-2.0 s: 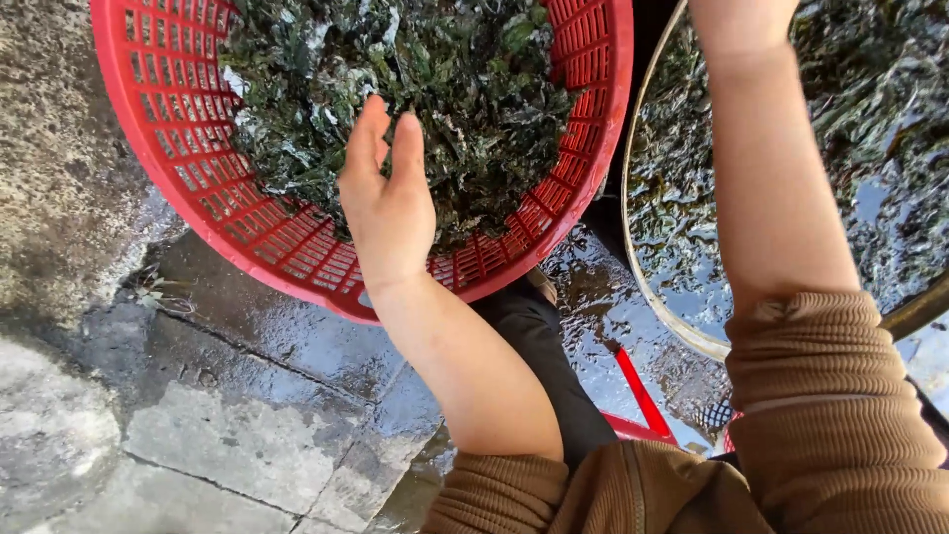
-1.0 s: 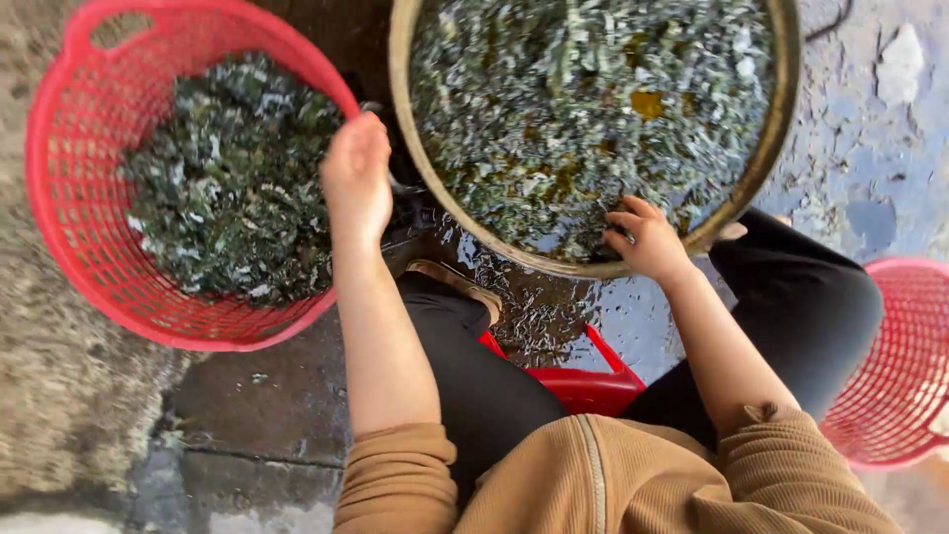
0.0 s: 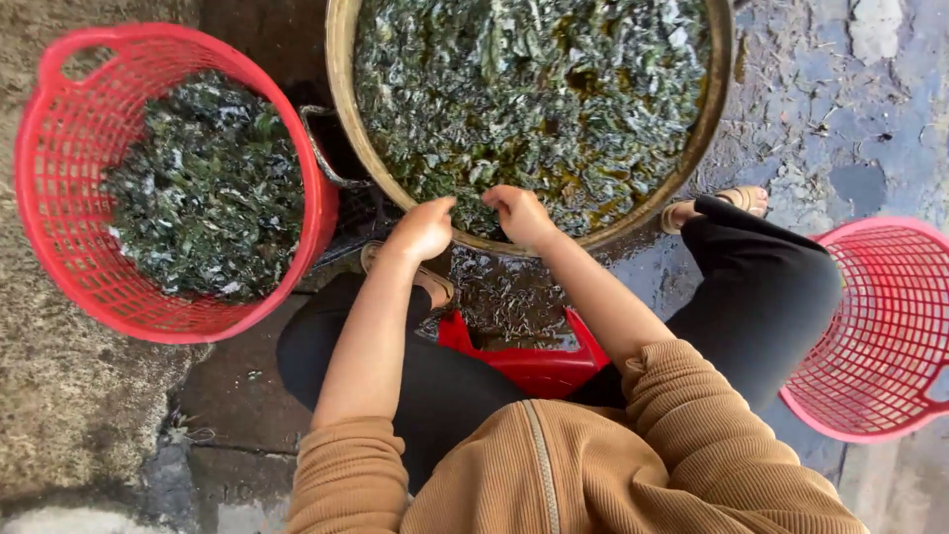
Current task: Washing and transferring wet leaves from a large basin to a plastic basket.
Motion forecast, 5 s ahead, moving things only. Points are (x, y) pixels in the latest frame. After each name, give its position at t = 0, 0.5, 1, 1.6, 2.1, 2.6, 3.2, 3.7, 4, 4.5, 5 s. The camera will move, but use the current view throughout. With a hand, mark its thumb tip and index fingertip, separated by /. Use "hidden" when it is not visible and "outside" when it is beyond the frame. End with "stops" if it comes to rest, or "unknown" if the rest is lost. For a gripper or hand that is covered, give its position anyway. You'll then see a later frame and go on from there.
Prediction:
left hand: (446, 213)/(453, 198) (428, 201)/(434, 174) (437, 200)/(442, 173) (385, 182)/(379, 157) (398, 192)/(402, 171) (436, 186)/(432, 171) (500, 206)/(501, 197) (528, 185)/(515, 201) (491, 218)/(488, 201) (497, 228)/(489, 229) (461, 194)/(456, 207)
right hand: (499, 204)/(482, 196) (502, 201)/(497, 196) (497, 198)/(495, 194) (883, 190)/(913, 168) (457, 202)/(461, 171) (538, 211)/(531, 189) (551, 197)/(549, 196) (552, 185)/(555, 194) (562, 202)/(557, 187) (527, 220)/(532, 215) (572, 212)/(578, 214)

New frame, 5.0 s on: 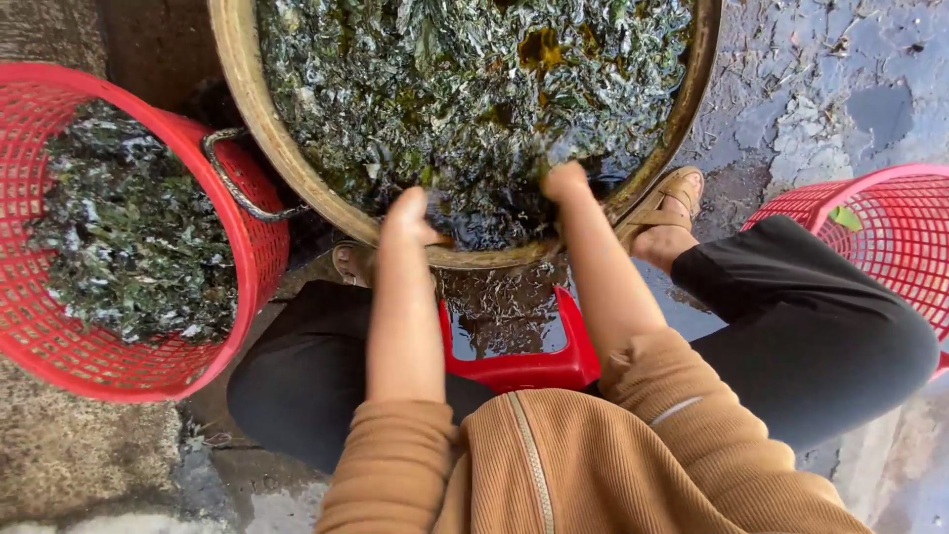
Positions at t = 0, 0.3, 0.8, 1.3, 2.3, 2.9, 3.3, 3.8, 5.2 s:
handful of wet green leaves: (486, 190) (487, 170) (480, 175) (498, 208) (412, 175) (107, 262) (110, 253) hidden hidden
left hand: (421, 196)/(421, 205) (462, 188)/(453, 185) (454, 215)/(448, 197) (459, 219)/(451, 217) (427, 170)/(376, 166) (153, 268)/(112, 282) (404, 215)/(388, 187) (435, 211)/(428, 198) (453, 201)/(460, 188)
right hand: (553, 186)/(560, 186) (498, 174)/(508, 163) (502, 209)/(501, 200) (542, 224)/(555, 209) (519, 176)/(527, 178) (490, 192)/(488, 167) (496, 221)/(497, 184) (519, 198)/(517, 182) (496, 197)/(492, 182)

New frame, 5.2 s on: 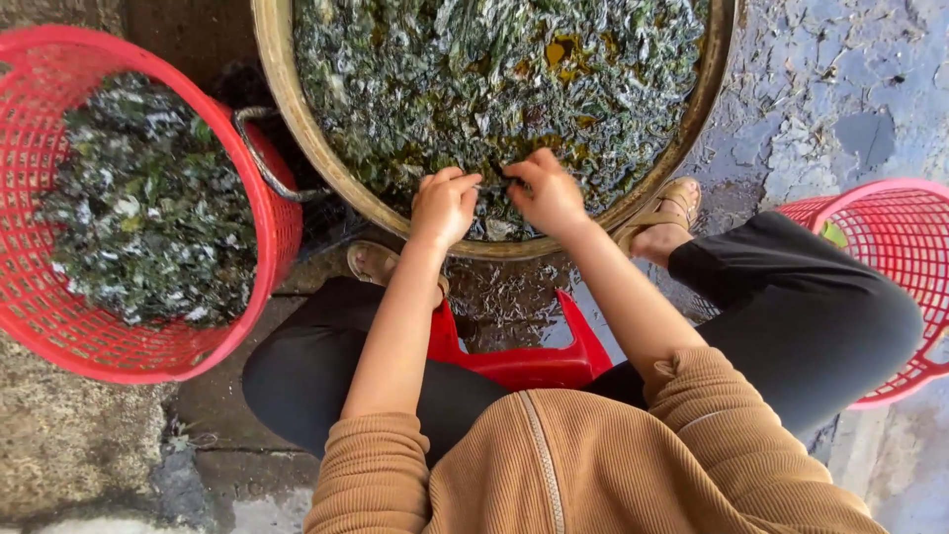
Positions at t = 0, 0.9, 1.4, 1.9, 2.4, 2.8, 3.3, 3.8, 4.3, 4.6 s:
handful of wet green leaves: hidden hidden hidden (496, 184) (496, 174) (497, 187) (494, 191) (487, 162) (485, 178) (482, 181)
left hand: (472, 191)/(479, 180) (472, 185)/(470, 175) (426, 177)/(403, 187) (483, 210)/(474, 191) (483, 223)/(461, 206) (477, 210)/(469, 196) (458, 180)/(466, 197) (470, 203)/(467, 174) (417, 166)/(407, 173) (427, 159)/(431, 176)
right hand: (514, 188)/(511, 174) (602, 142)/(594, 144) (614, 141)/(626, 160) (530, 187)/(531, 169) (527, 197)/(531, 176) (525, 199)/(530, 194) (539, 163)/(529, 181) (524, 194)/(532, 166) (549, 155)/(555, 154) (529, 162)/(543, 168)

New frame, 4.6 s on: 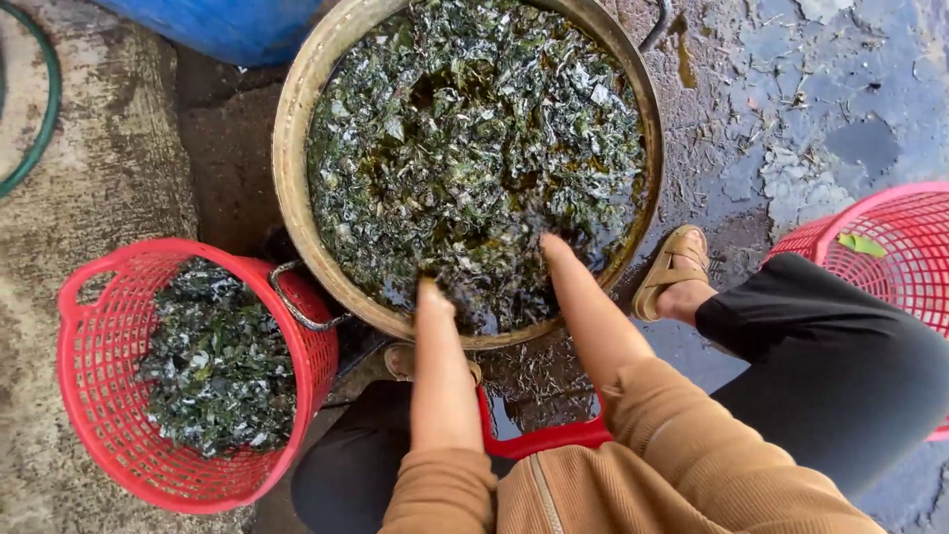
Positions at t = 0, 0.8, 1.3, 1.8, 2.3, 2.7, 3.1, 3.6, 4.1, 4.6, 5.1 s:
handful of wet green leaves: (486, 267) (492, 264) (491, 285) (503, 279) (513, 282) (509, 277) (506, 273) (512, 262) (473, 280) (251, 309) (214, 386)
left hand: (433, 261)/(442, 273) (494, 297)/(466, 268) (472, 301)/(463, 307) (432, 281)/(428, 287) (470, 264)/(474, 283) (495, 314)/(479, 293) (510, 297)/(501, 291) (505, 294)/(496, 282) (471, 273)/(460, 253) (245, 332)/(198, 313) (365, 302)/(360, 294)
right hand: (524, 242)/(540, 243) (512, 286)/(511, 254) (515, 277)/(520, 278) (556, 244)/(563, 232) (526, 253)/(554, 247) (535, 293)/(535, 270) (527, 288)/(526, 270) (538, 281)/(544, 281) (492, 262)/(493, 280) (540, 254)/(556, 257) (537, 288)/(538, 264)

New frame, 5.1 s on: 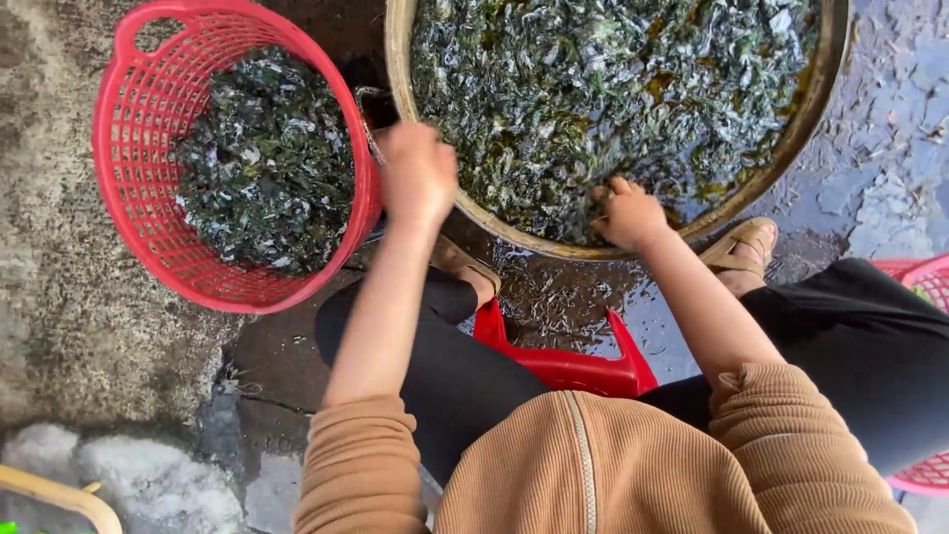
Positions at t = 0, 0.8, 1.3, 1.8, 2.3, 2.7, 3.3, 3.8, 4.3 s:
handful of wet green leaves: hidden (588, 209) (583, 193) (595, 182) (569, 205) (586, 205) (586, 191) (584, 211) (567, 211)
left hand: (442, 149)/(437, 140) (565, 212)/(556, 213) (573, 175)/(563, 198) (575, 217)/(577, 172) (551, 221)/(544, 219) (535, 179)/(521, 196) (558, 223)/(547, 209) (566, 230)/(553, 225) (543, 233)/(532, 231)
right hand: (599, 215)/(608, 192) (604, 201)/(610, 194) (601, 160)/(601, 190) (612, 210)/(614, 180) (602, 206)/(604, 200) (651, 175)/(662, 188) (632, 210)/(636, 186) (606, 217)/(607, 200) (595, 234)/(592, 225)

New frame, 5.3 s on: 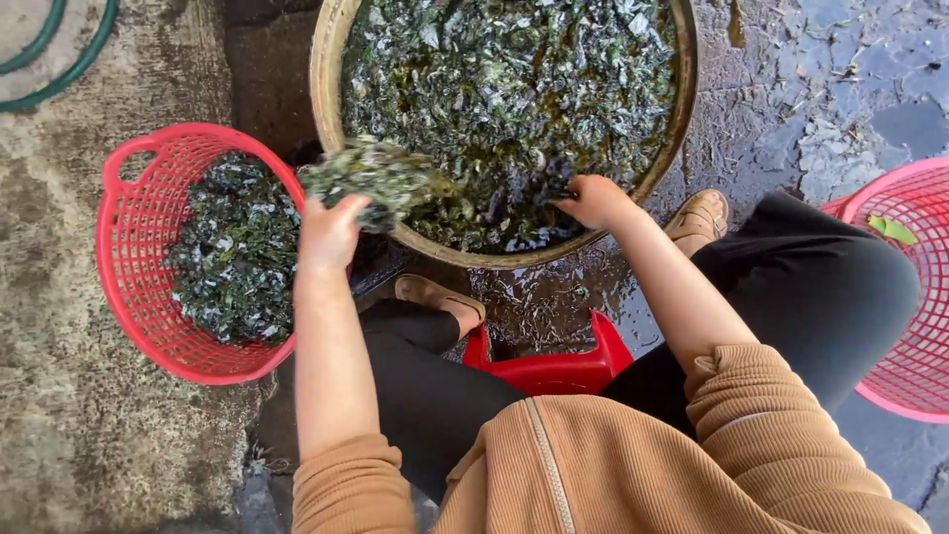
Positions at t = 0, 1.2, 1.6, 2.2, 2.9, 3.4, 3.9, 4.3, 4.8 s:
handful of wet green leaves: (371, 178) (239, 262) hidden hidden hidden hidden hidden hidden hidden
handful of wet green leaves: hidden hidden (536, 216) (525, 205) (525, 213) (516, 196) (533, 218) (527, 199) (519, 215)
left hand: (382, 184)/(336, 179) (394, 229)/(391, 234) (519, 234)/(511, 221) (499, 208)/(496, 229) (516, 247)/(504, 231) (506, 220)/(502, 209) (499, 210)/(493, 222) (507, 206)/(483, 206) (504, 228)/(495, 236)
right hand: (558, 201)/(568, 190) (538, 223)/(527, 183) (550, 228)/(545, 202) (555, 185)/(561, 195) (550, 226)/(555, 214) (530, 216)/(530, 208) (557, 200)/(572, 211) (552, 195)/(549, 185) (541, 221)/(546, 204)

